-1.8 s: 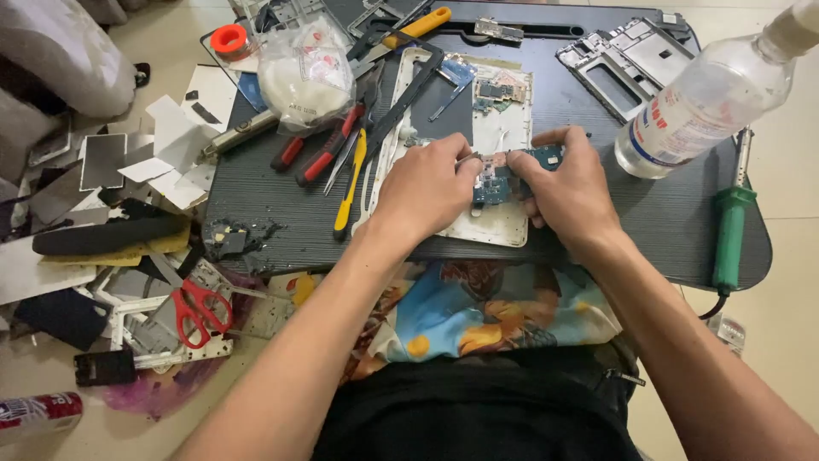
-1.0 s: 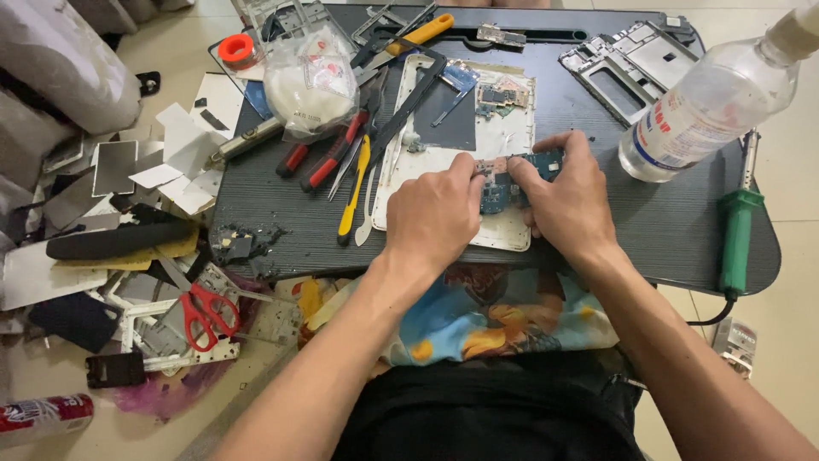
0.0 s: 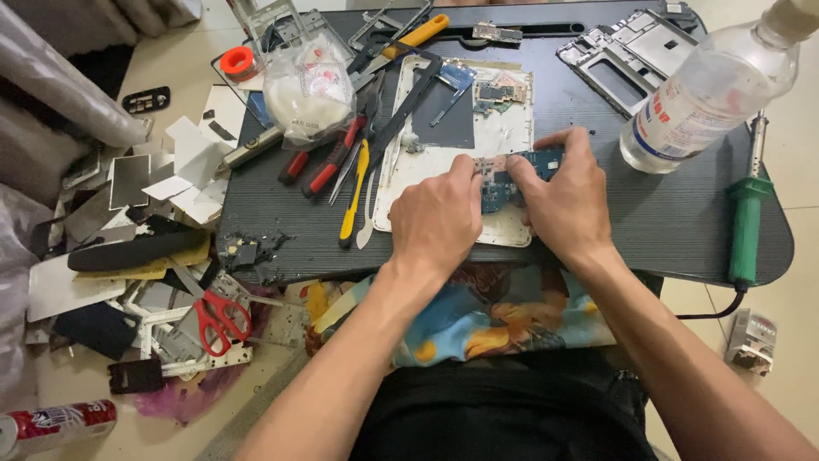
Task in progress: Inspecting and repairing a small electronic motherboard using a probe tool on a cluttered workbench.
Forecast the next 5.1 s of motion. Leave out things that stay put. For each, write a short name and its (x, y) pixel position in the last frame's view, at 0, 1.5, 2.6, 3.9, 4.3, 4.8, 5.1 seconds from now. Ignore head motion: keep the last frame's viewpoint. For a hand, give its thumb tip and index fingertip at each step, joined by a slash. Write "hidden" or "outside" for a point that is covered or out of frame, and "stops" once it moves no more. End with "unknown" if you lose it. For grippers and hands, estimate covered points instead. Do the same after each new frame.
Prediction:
blue phone motherboard: (516, 177) (529, 167) (543, 159) (525, 166) stops
curved silver tweezers: (393, 150) hidden (410, 143) (467, 172) (467, 170) (471, 182) (474, 184)
left hand: (472, 177)/(468, 185) (446, 159)/(440, 169) (405, 174)/(406, 156) (470, 174)/(465, 189) (460, 171)/(462, 178) (467, 184)/(467, 189) (471, 187)/(471, 191)
right hand: (523, 158)/(546, 143) (538, 150)/(567, 132) (561, 153)/(587, 128) (525, 158)/(561, 133) (524, 163)/(558, 138) (526, 159)/(561, 133) (527, 158)/(563, 134)

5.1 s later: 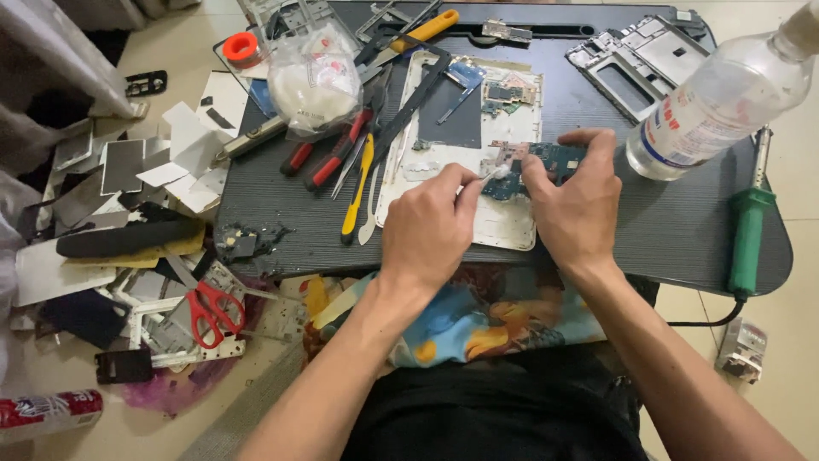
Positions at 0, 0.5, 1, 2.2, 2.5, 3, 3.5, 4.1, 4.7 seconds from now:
blue phone motherboard: (530, 168) (528, 168) (521, 174) (522, 178) stops
curved silver tweezers: (480, 182) (478, 178) (461, 169) (465, 176) (469, 180) (477, 187) (469, 187) (465, 175) (442, 149)
left hand: (477, 185)/(476, 189) (477, 186)/(477, 191) (452, 158)/(457, 169) (464, 173)/(466, 182) (470, 184)/(467, 192) (475, 190)/(465, 195) (475, 188)/(467, 191) (468, 174)/(462, 182) (447, 156)/(440, 162)
right hand: (534, 157)/(571, 135) (534, 157)/(571, 135) (528, 160)/(554, 130) (522, 182)/(546, 137) (508, 198)/(526, 156) (500, 189)/(523, 160) (493, 191)/(515, 161) stops

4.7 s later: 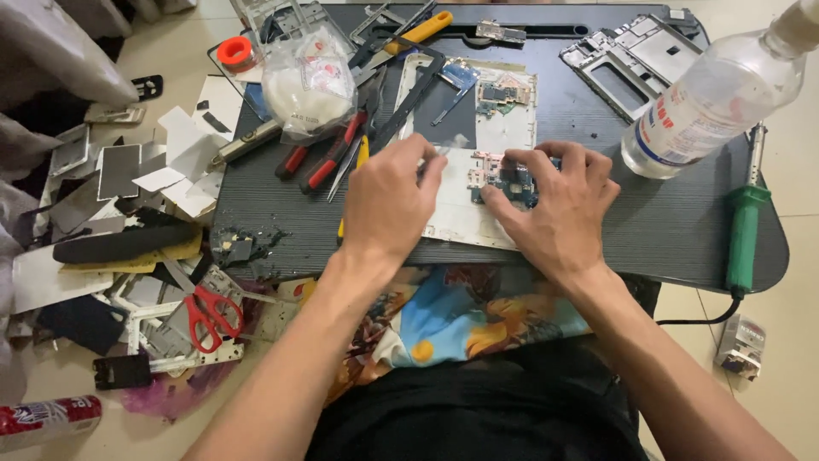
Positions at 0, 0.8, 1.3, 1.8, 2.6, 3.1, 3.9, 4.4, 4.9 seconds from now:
left hand: (443, 159)/(436, 164) (421, 176)/(422, 162) (416, 183)/(409, 173) (470, 183)/(468, 185) (475, 185)/(470, 191) (474, 189)/(470, 197) (475, 191)/(470, 198) (475, 190)/(474, 196) (479, 192)/(477, 199)
right hand: (488, 192)/(510, 160) (517, 200)/(520, 157) (513, 202)/(518, 158) (509, 206)/(514, 163) (506, 202)/(512, 164) (506, 207)/(515, 168) (506, 206)/(522, 174) stops

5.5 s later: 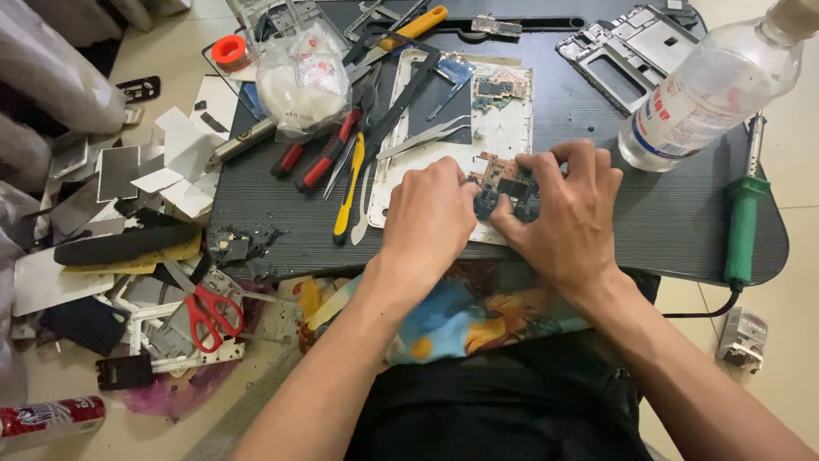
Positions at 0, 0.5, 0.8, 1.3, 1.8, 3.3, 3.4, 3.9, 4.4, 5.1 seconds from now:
left hand: (466, 186)/(456, 192) (472, 180)/(468, 187) (475, 181)/(471, 189) stops

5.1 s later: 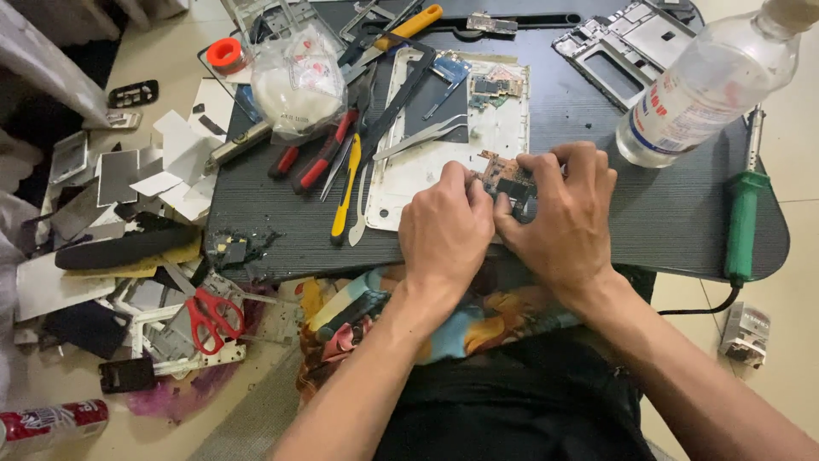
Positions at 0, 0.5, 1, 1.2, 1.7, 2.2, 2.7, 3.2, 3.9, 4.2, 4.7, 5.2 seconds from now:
blue phone motherboard: (520, 190) (519, 190) (519, 190) (520, 190) (519, 189) (520, 190) (520, 190) (518, 191) (518, 189) (517, 191) (511, 191) (502, 192)
right hand: (509, 199)/(524, 166) (508, 197)/(524, 166) (509, 198)/(525, 167) (509, 197)/(523, 168) (507, 197)/(524, 168) (508, 196)/(525, 168) (509, 198)/(525, 168) (508, 197)/(525, 169) (508, 199)/(524, 167) (507, 199)/(524, 169) (501, 189)/(508, 165) (508, 180)/(496, 159)

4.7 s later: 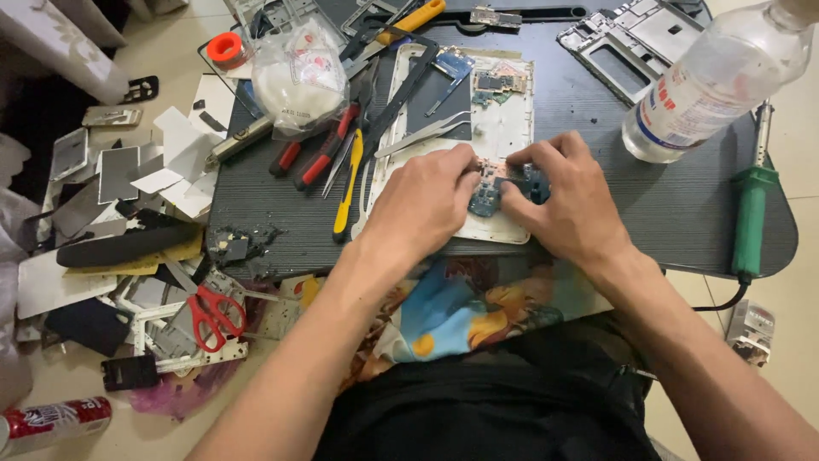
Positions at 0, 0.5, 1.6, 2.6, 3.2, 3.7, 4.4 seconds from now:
right hand: (504, 185)/(511, 160) (511, 176)/(500, 154) (481, 201)/(488, 153) stops

